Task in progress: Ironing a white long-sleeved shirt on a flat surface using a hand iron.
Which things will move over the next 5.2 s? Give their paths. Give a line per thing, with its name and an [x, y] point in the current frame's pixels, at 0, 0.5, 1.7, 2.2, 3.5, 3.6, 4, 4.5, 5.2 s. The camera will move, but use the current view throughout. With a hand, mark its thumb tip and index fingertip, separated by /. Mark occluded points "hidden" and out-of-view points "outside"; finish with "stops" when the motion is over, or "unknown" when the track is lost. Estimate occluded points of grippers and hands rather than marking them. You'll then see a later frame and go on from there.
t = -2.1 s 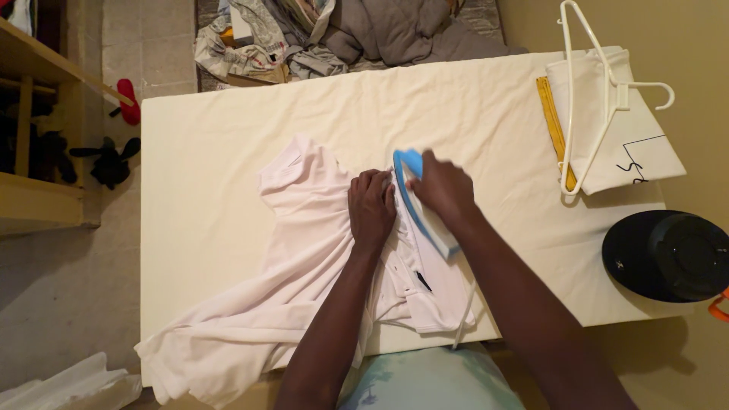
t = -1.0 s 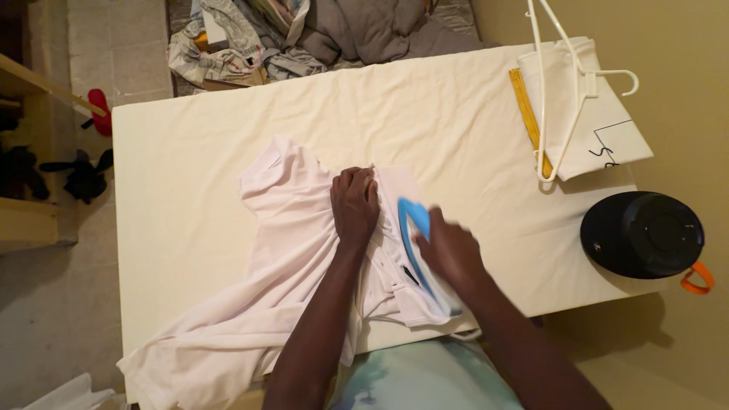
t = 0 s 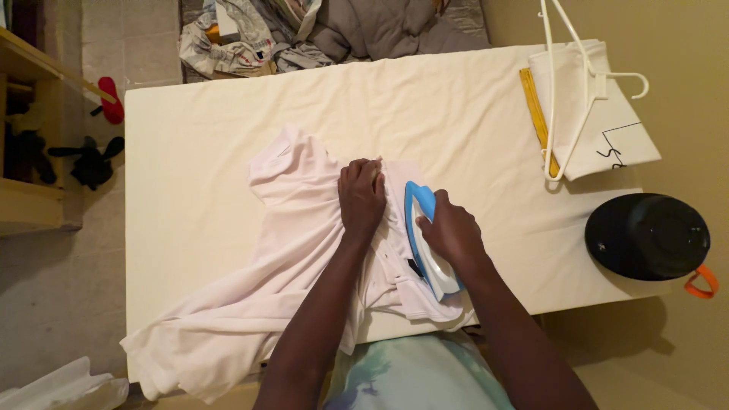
blue and white iron: [433, 241] [432, 240] [432, 241] [434, 212] [562, 248] [559, 255] [556, 265] stops
white shirt: [304, 264] [305, 264] [305, 261] [301, 259] [322, 286] [323, 286] [309, 281] [298, 289] outside
left hand: [382, 175]/[379, 160] [381, 174]/[378, 159] [379, 172]/[377, 157] [380, 174]/[380, 158] [441, 309]/[429, 294] [424, 298]/[412, 286] [373, 285]/[373, 275] [384, 335]/[377, 310] outside
right hand: [419, 219]/[438, 207] [419, 225]/[435, 204] [419, 223]/[437, 206] [420, 194]/[441, 181] [544, 240]/[577, 218] [539, 251]/[574, 229] [499, 301]/[527, 283] [407, 257]/[395, 246] [388, 367]/[370, 356]

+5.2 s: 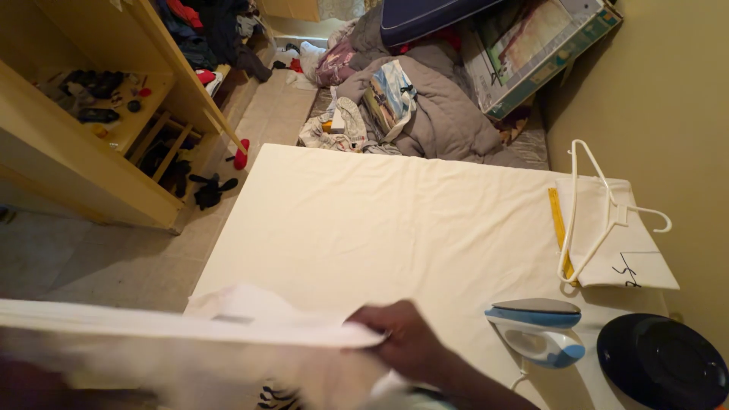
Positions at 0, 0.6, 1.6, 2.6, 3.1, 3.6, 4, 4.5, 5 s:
blue and white iron: [536, 330] [536, 330] [537, 326] [433, 283] [406, 230] [399, 231] [390, 213] [387, 214] [398, 226]
white shirt: [233, 336] [349, 322] [352, 312] [348, 312] [344, 307] [336, 299] [338, 306] [336, 302] [341, 311]
left hand: [142, 355]/[148, 331] [396, 222]/[389, 218] [382, 213]/[380, 218] [389, 207]/[382, 202] [376, 215]/[366, 205] [366, 208]/[363, 208] [380, 214]/[366, 227] [360, 206]/[356, 210] [372, 222]/[359, 220]
right hand: [362, 336]/[351, 319] [436, 336]/[427, 336] [537, 352]/[565, 347] [422, 284]/[435, 266] [397, 226]/[410, 214] [394, 237]/[406, 221] [388, 218]/[401, 207] [382, 222]/[394, 209] [389, 229]/[401, 215]

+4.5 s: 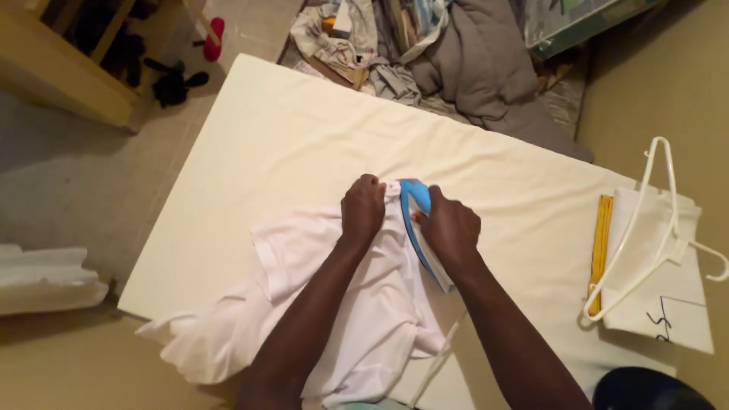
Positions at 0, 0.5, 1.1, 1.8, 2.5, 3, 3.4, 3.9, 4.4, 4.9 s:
blue and white iron: [431, 232] [440, 250] [435, 237] [435, 232] [433, 247] [433, 232] [428, 220] [436, 249] [435, 247] [428, 247]
left hand: [383, 183]/[376, 186] [392, 203]/[376, 198] [383, 187]/[376, 186] stops
right hand: [411, 219]/[431, 205] [419, 231]/[438, 215] [413, 219]/[432, 204] [413, 216]/[430, 198] [416, 230]/[437, 216] [418, 210]/[442, 200] [411, 198]/[435, 191] [416, 233]/[437, 222] [420, 228]/[443, 218] [413, 228]/[437, 220]

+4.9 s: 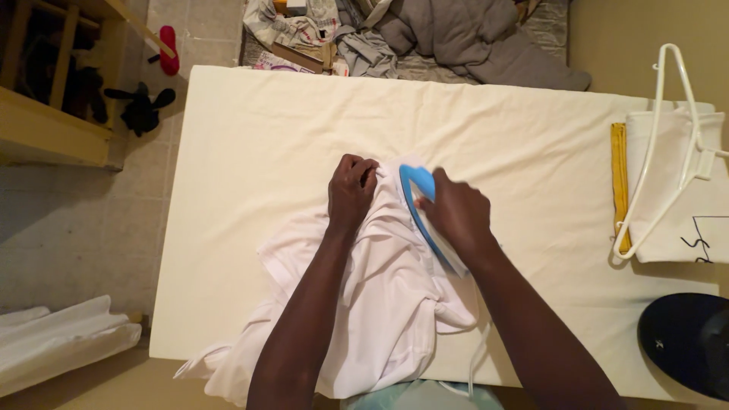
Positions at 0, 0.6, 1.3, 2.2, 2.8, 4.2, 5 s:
blue and white iron: [435, 219] [425, 190] [452, 253] [459, 267] [457, 265] [434, 187] [586, 263]
white shirt: [353, 290] [352, 291] [351, 293] [348, 313] [347, 306] [345, 296] [359, 306]
left hand: [372, 170]/[374, 164] [373, 171]/[375, 165] [377, 172]/[378, 167] [429, 270]/[425, 268] [428, 266]/[424, 265] [431, 262]/[428, 260] [427, 205]/[414, 183]
right hand: [415, 203]/[439, 189] [403, 173]/[424, 160] [434, 236]/[459, 225] [439, 250]/[464, 237] [437, 249]/[462, 240] [406, 180]/[427, 158] [582, 274]/[628, 252]

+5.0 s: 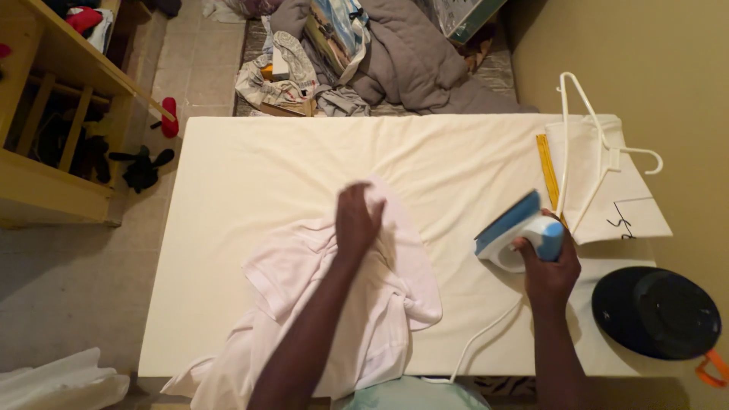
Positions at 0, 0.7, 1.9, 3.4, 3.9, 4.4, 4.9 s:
blue and white iron: [518, 233] [534, 246] stops
white shirt: [333, 298] [343, 294] [284, 398] [334, 302] [336, 296] [341, 294] [337, 282]
left hand: [383, 203]/[369, 185] [349, 191]/[353, 194] outside/[54, 405] [389, 272]/[386, 270] [389, 247]/[385, 236] [316, 233]/[299, 221] [301, 211]/[290, 191]
right hand: [512, 239]/[543, 215] [447, 324]/[459, 306] [451, 321]/[432, 312] [400, 302]/[384, 275] [405, 285]/[410, 268] [416, 275]/[433, 266] [422, 262]/[437, 261]

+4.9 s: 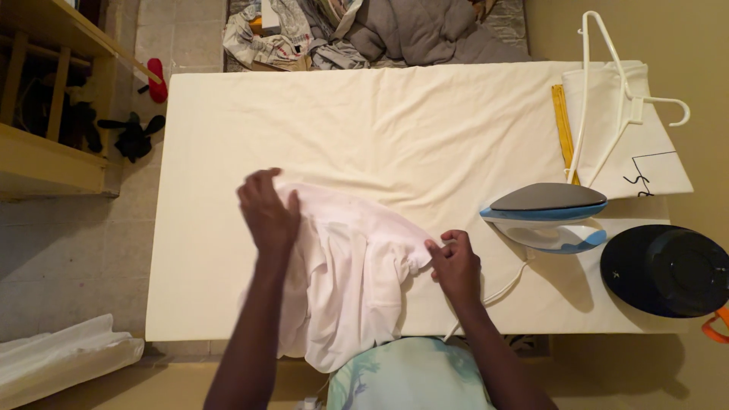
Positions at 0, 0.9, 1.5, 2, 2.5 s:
blue and white iron: [547, 216] [530, 202] [404, 219] [460, 254] [501, 208]
white shirt: [338, 269] [325, 267] [321, 268] [325, 270] [329, 270]
left hand: [296, 196]/[282, 176] [359, 228]/[353, 210] [355, 233]/[325, 200] [347, 236]/[324, 200] [344, 240]/[319, 206]
right hand: [427, 243]/[443, 241] [530, 213]/[565, 199] [371, 225]/[375, 205] [428, 260]/[430, 236] [501, 216]/[516, 181]

